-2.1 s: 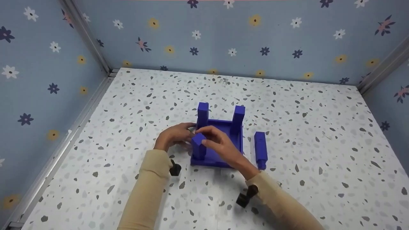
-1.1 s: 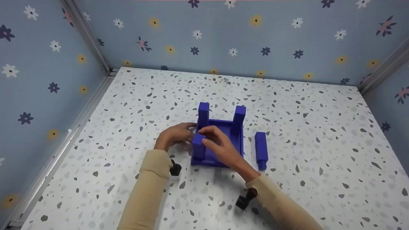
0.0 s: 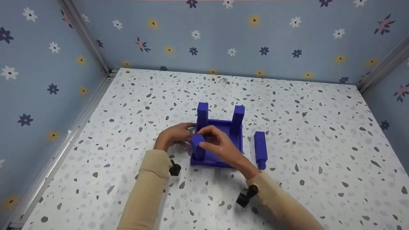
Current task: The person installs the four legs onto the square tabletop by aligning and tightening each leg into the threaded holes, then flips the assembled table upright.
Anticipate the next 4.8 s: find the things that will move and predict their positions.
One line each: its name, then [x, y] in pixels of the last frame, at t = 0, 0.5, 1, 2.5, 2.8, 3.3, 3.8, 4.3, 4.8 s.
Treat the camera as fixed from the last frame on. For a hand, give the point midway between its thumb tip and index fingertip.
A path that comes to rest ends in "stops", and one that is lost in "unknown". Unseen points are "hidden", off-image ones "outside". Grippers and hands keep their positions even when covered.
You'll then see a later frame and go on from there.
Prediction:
right hand: [194, 136] [195, 138] [195, 138] [226, 124] [244, 120] [257, 126] [259, 134] [256, 135] [261, 135]

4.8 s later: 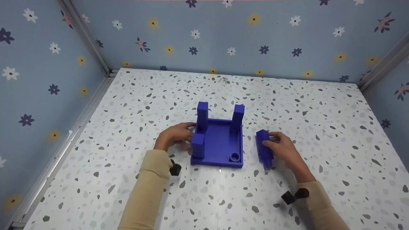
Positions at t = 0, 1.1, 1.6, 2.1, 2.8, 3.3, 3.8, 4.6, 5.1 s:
blue table leg: [265, 149] [256, 141] [247, 137] [239, 143] [237, 147] stops
right hand: [262, 134] [253, 126] [247, 127] [240, 134] [236, 139] [234, 136] [233, 137] stops

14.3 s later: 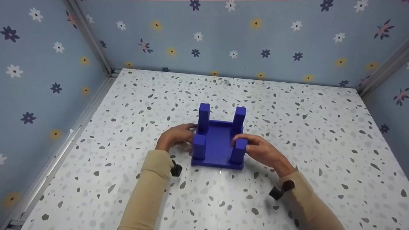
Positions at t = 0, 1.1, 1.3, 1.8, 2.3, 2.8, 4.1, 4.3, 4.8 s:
blue square tabletop with two legs attached: [218, 145] [218, 145] [218, 145] [218, 145] [219, 145] [218, 145] [230, 129] [233, 124] [240, 125]
blue table leg: [199, 148] [199, 148] [199, 148] [199, 148] [199, 148] [199, 148] [206, 157] [208, 156] hidden
blue table leg: [239, 151] [239, 151] [239, 151] [239, 151] [239, 151] [239, 151] [246, 162] [247, 161] [248, 147]
left hand: [194, 130] [194, 129] [194, 129] [194, 129] [194, 130] [195, 129] [203, 119] [204, 115] [207, 117]
right hand: [235, 141] [242, 128] [245, 128] [240, 132] [239, 133] [239, 134] [249, 125] [253, 121] [260, 122]

